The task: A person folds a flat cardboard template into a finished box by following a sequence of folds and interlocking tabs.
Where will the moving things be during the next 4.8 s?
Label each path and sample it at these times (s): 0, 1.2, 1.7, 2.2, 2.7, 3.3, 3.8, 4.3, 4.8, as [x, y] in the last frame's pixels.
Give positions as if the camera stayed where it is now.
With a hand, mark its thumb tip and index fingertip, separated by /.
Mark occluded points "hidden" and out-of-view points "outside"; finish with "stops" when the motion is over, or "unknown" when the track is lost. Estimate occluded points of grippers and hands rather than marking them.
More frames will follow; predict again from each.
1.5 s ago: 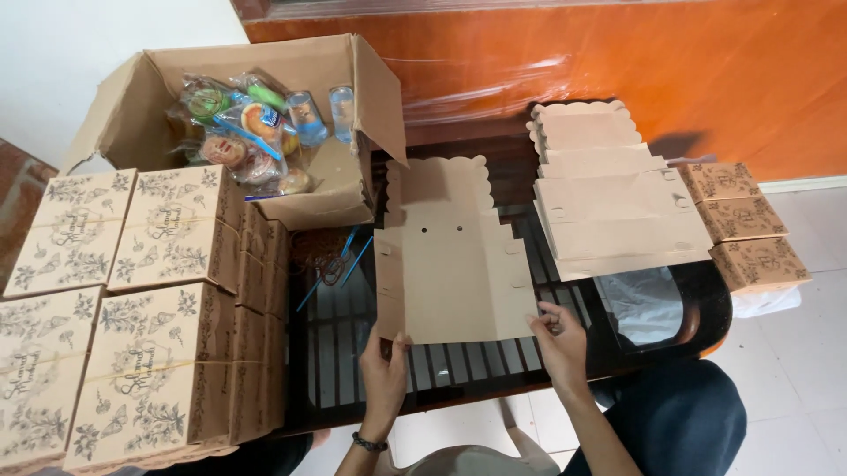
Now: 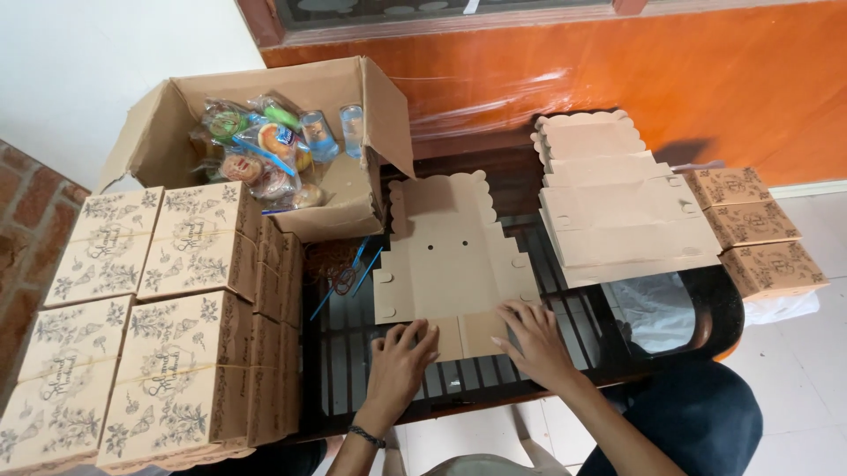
kraft cardboard box template: [454, 271] [448, 278] [449, 280] [451, 277] [452, 277] [451, 276] [455, 280] [457, 310] [457, 315]
left hand: [432, 351]/[436, 330] [420, 353]/[364, 315] [438, 363]/[397, 290] [438, 367]/[411, 275] [440, 367]/[413, 280] [438, 356]/[414, 293] [422, 353]/[418, 310] [435, 387]/[423, 350] [427, 363]/[417, 338]
right hand: [494, 340]/[496, 311] [486, 356]/[545, 284] [478, 364]/[509, 277] [482, 361]/[495, 266] [483, 361]/[495, 271] [489, 354]/[492, 294] [490, 358]/[493, 323] [494, 386]/[497, 362] [493, 362]/[500, 358]

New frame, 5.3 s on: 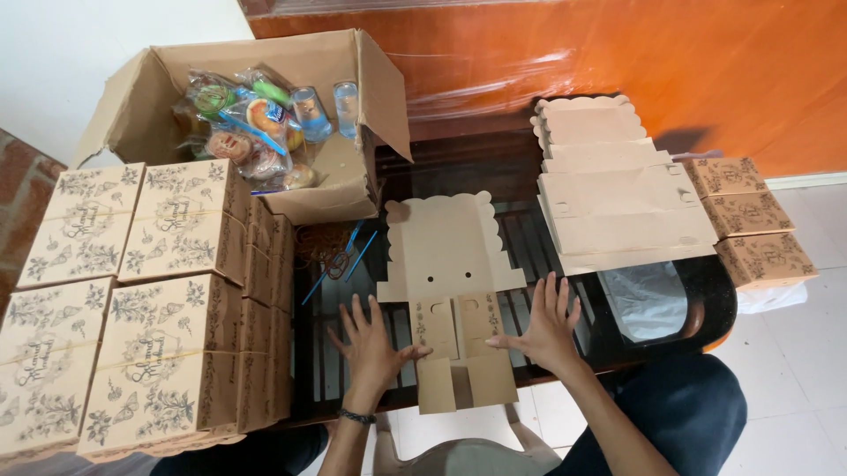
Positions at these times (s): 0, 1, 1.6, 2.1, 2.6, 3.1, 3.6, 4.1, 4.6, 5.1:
kraft cardboard box template: [451, 299] [452, 298] [451, 297] [453, 301] [458, 334] [457, 335] [454, 324] [455, 315] stops
left hand: [422, 346]/[370, 298] [433, 360]/[396, 273] [428, 358]/[405, 267] [428, 357]/[417, 290] [432, 395]/[421, 324] [429, 364]/[421, 324] [426, 338]/[398, 291] [437, 339]/[401, 260] [432, 339]/[414, 250] [446, 330]/[421, 255]
right hand: [486, 344]/[541, 278] [480, 358]/[497, 258] [483, 357]/[488, 257] [486, 354]/[481, 283] [491, 362]/[488, 325] [485, 350]/[503, 290] [480, 337]/[522, 260] [476, 326]/[499, 252] [473, 331]/[477, 240] [461, 330]/[469, 252]

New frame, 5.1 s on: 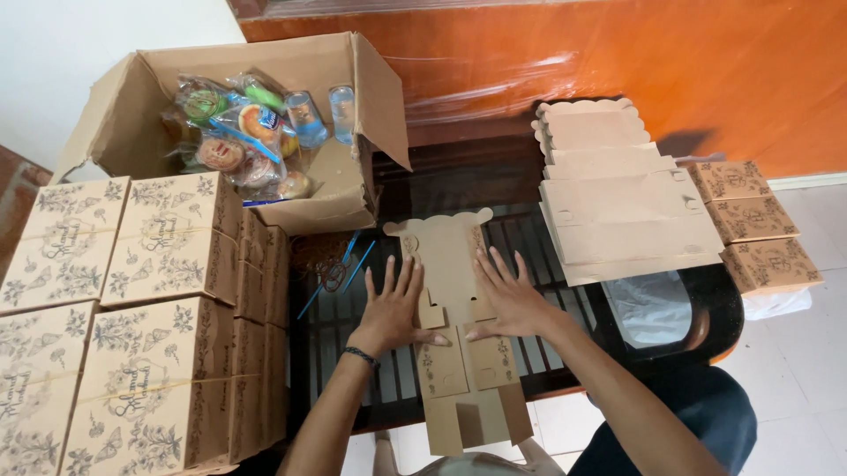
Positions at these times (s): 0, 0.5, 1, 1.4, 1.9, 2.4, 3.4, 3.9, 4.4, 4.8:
kraft cardboard box template: [457, 325] [455, 334] [452, 271] [455, 270] [455, 276] [455, 278] [451, 277] [450, 279] [452, 283] [455, 310]
left hand: [448, 345]/[421, 266] [434, 334]/[426, 294] [434, 264]/[423, 235] [424, 268]/[428, 247] [449, 373]/[410, 313] [479, 407]/[449, 344] [461, 430]/[481, 339] [458, 428]/[462, 342] [443, 431]/[446, 356] [437, 432]/[444, 381]
right hand: [463, 345]/[471, 263] [467, 328]/[474, 285] [466, 258]/[467, 231] [501, 250]/[490, 242] [485, 363]/[520, 302] [465, 401]/[484, 339] [480, 423]/[474, 337] [487, 420]/[475, 335] [486, 427]/[483, 348] [496, 441]/[484, 381]

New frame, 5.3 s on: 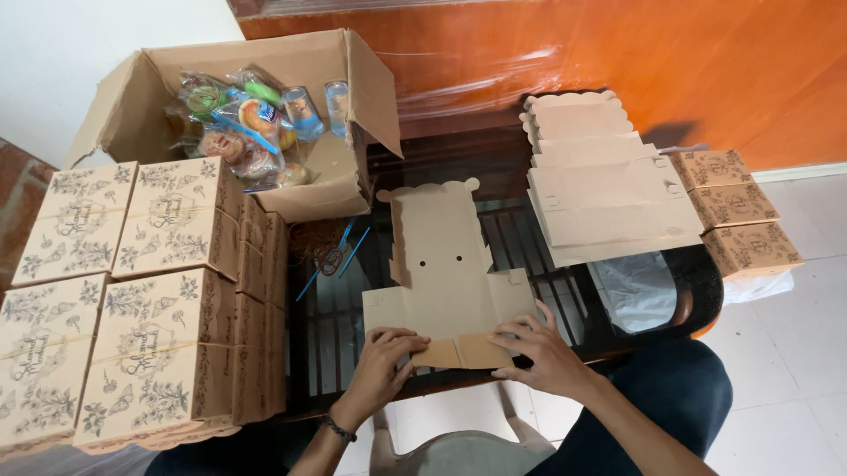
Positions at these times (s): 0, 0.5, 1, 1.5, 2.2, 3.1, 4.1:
kraft cardboard box template: [447, 283] [444, 266] [443, 266] [445, 266] [444, 264] [440, 262] [439, 259]
left hand: [416, 360]/[427, 346] [419, 324]/[406, 338] [415, 316]/[408, 329] [411, 319]/[412, 317] stops
right hand: [494, 375]/[487, 340] [491, 321]/[504, 325] [489, 310]/[501, 319] [446, 322]/[460, 285] [401, 334]/[411, 291] [394, 263]/[440, 219] [404, 213]/[432, 180]

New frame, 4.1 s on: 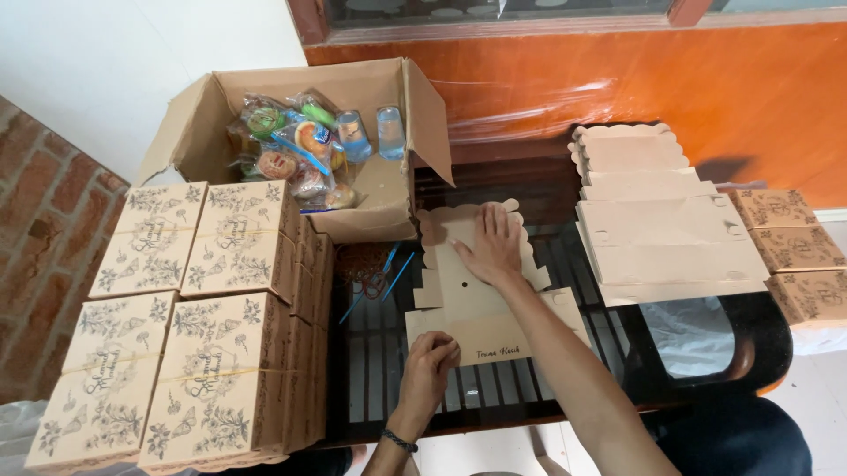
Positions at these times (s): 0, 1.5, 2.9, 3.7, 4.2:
kraft cardboard box template: [484, 288] [493, 289] [500, 356] stops
left hand: [456, 350]/[458, 348] [454, 347]/[462, 346] [458, 351]/[460, 327] [438, 348]/[441, 338] [447, 360]/[450, 344]
right hand: [451, 239]/[480, 207] [506, 209]/[503, 211] [544, 416]/[520, 401] [465, 356]/[475, 315] [426, 345]/[440, 308]

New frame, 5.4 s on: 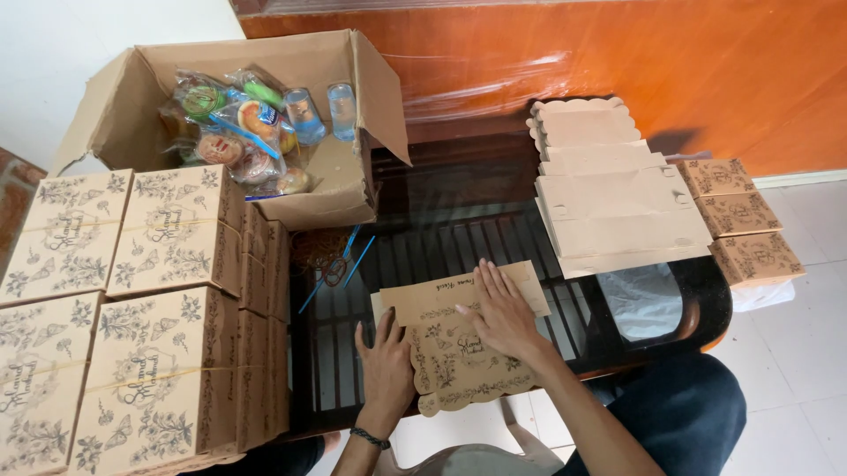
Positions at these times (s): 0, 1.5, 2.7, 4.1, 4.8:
kraft cardboard box template: [464, 332] [462, 337] [458, 302] stops
left hand: [424, 344]/[421, 318] [417, 359]/[416, 331] [421, 357]/[421, 342] [425, 358]/[417, 324] [425, 357]/[415, 325]
right hand: [461, 307]/[476, 267] [503, 372]/[474, 348] [486, 291]/[466, 259] [432, 320]/[450, 273] [401, 297]/[412, 256]

